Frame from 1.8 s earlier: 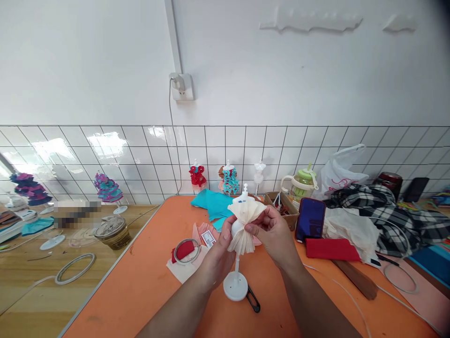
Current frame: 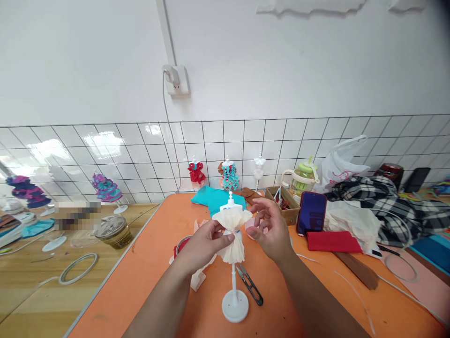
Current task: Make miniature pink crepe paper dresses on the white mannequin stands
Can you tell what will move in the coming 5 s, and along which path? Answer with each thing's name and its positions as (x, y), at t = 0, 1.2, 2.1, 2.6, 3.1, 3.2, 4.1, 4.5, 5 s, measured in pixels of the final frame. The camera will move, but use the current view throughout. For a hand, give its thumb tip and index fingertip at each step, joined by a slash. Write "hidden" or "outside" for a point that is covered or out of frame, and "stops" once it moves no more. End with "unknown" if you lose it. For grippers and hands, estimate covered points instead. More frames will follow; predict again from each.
white mannequin stand with pale pink dress: (233, 255) (239, 272) (241, 266) (238, 257) (241, 266) (239, 262) (232, 229) (232, 224) (237, 220)
left hand: (236, 234)/(235, 224) (245, 247)/(244, 246) (258, 256)/(255, 252) (245, 236)/(243, 228) (247, 240)/(245, 232) (245, 236)/(242, 229) (236, 229)/(231, 216) (233, 228)/(226, 210) (191, 260)/(195, 255)
right hand: (243, 226)/(249, 207) (240, 236)/(243, 231) (248, 242)/(248, 245) (258, 221)/(264, 214) (254, 223)/(255, 213) (256, 220)/(257, 203) (242, 248)/(237, 219) (231, 243)/(227, 244) (235, 237)/(232, 233)

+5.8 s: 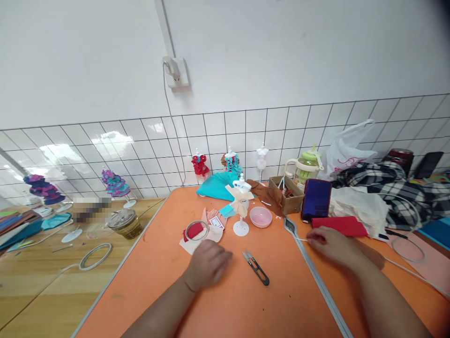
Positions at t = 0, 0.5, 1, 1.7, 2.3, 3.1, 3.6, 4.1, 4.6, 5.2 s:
long white tape strip: (309, 240) (310, 238) (249, 280) (265, 270) (253, 268) (251, 269) (314, 271) (304, 243) (338, 259) (338, 259)
left hand: (226, 259)/(232, 255) (250, 267)/(257, 266) (244, 250)/(251, 258) (248, 263)/(250, 264) (250, 261)/(254, 262) (249, 254)/(251, 259) (246, 254)/(247, 239) (247, 255)/(248, 239) (247, 256)/(249, 239) (253, 254)/(253, 247)
right hand: (314, 239)/(310, 237) (311, 234)/(309, 236) (253, 254)/(251, 256) (255, 261)/(251, 259) (254, 255)/(254, 257) (257, 261)/(249, 260) (296, 236)/(289, 224) (298, 240)/(304, 232) (258, 260)/(255, 255) (262, 250)/(263, 252)

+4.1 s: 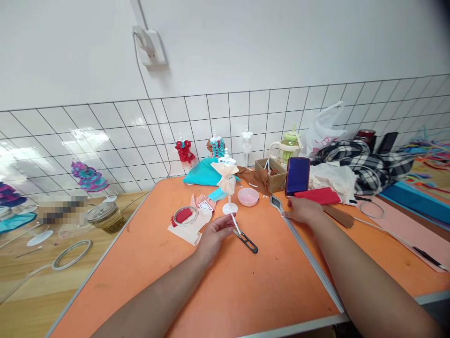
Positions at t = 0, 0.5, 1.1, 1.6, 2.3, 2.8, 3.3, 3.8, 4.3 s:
long white tape strip: (287, 215) (315, 223) stops
left hand: (234, 228)/(235, 215) (234, 229)/(235, 215) (240, 227)/(240, 222) (239, 228)/(245, 227) (241, 231)/(247, 230) (241, 230)/(245, 232) stops
right hand: (282, 213)/(287, 207) (244, 230)/(241, 228) (248, 220)/(249, 223) (244, 223)/(242, 224) (243, 226)/(243, 228) (244, 227)/(239, 227) (243, 228)/(239, 228) (242, 234)/(236, 234) (243, 231)/(239, 232)

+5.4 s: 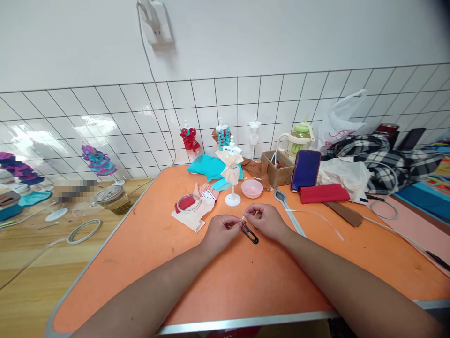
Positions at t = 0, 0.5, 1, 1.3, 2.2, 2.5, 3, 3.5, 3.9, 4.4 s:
short white tape piece: (244, 219) (249, 211) (249, 209) (254, 209) (285, 165) hidden hidden hidden hidden hidden
left hand: (243, 224)/(247, 228) (241, 221)/(244, 222) (234, 216)/(237, 218) (234, 217)/(236, 218) (232, 218)/(234, 219) (232, 218)/(234, 219) (229, 217)/(232, 218) (235, 219)/(238, 222) (235, 218)/(232, 204) (240, 223)/(242, 224)
right hand: (247, 217)/(246, 219) (257, 209)/(257, 210) (259, 207)/(258, 209) (262, 205)/(261, 206) (286, 164)/(284, 165) (284, 168)/(287, 166) (248, 211)/(240, 198) (249, 214)/(245, 215) (253, 210)/(248, 212) (249, 215)/(244, 216)

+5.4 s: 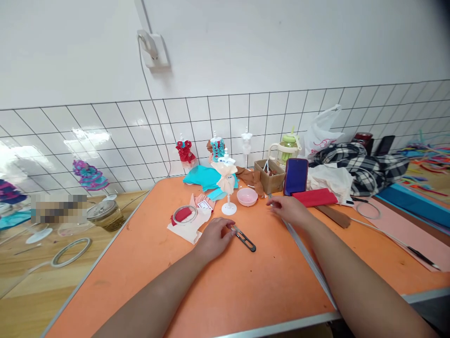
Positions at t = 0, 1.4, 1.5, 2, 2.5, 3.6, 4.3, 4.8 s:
pale pink crepe paper sheet: (189, 229) (189, 229) (189, 229) (192, 234) (209, 246) (225, 241) (229, 230) (226, 224)
left hand: (235, 230)/(237, 225) (179, 221)/(182, 219) (181, 225)/(184, 223) (183, 223)/(181, 228) (205, 235)/(196, 231) (224, 240)/(233, 237) (229, 248)/(230, 243) (221, 246)/(222, 245)
right hand: (271, 210)/(266, 207) (247, 221)/(242, 220) (223, 244)/(215, 238) (210, 246)/(205, 246) (253, 238)/(258, 231) (243, 250)/(238, 251) (241, 241)/(239, 245) (239, 245)/(238, 247)

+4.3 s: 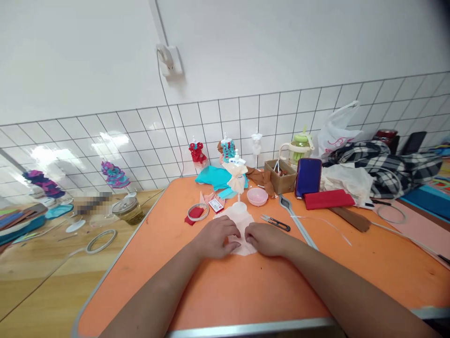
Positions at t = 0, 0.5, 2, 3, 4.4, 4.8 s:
pale pink crepe paper sheet: (239, 228) (237, 223) (246, 234) (241, 222) (236, 227) (237, 224)
left hand: (239, 246)/(240, 241) (232, 244)/(232, 243) (241, 241)/(245, 222) (238, 243)/(240, 246) (235, 245)/(263, 270) (228, 213)/(241, 211)
right hand: (251, 240)/(249, 244) (249, 244)/(248, 246) (236, 212)/(234, 202) (248, 247)/(246, 243) (251, 216)/(254, 211) (249, 225)/(249, 212)

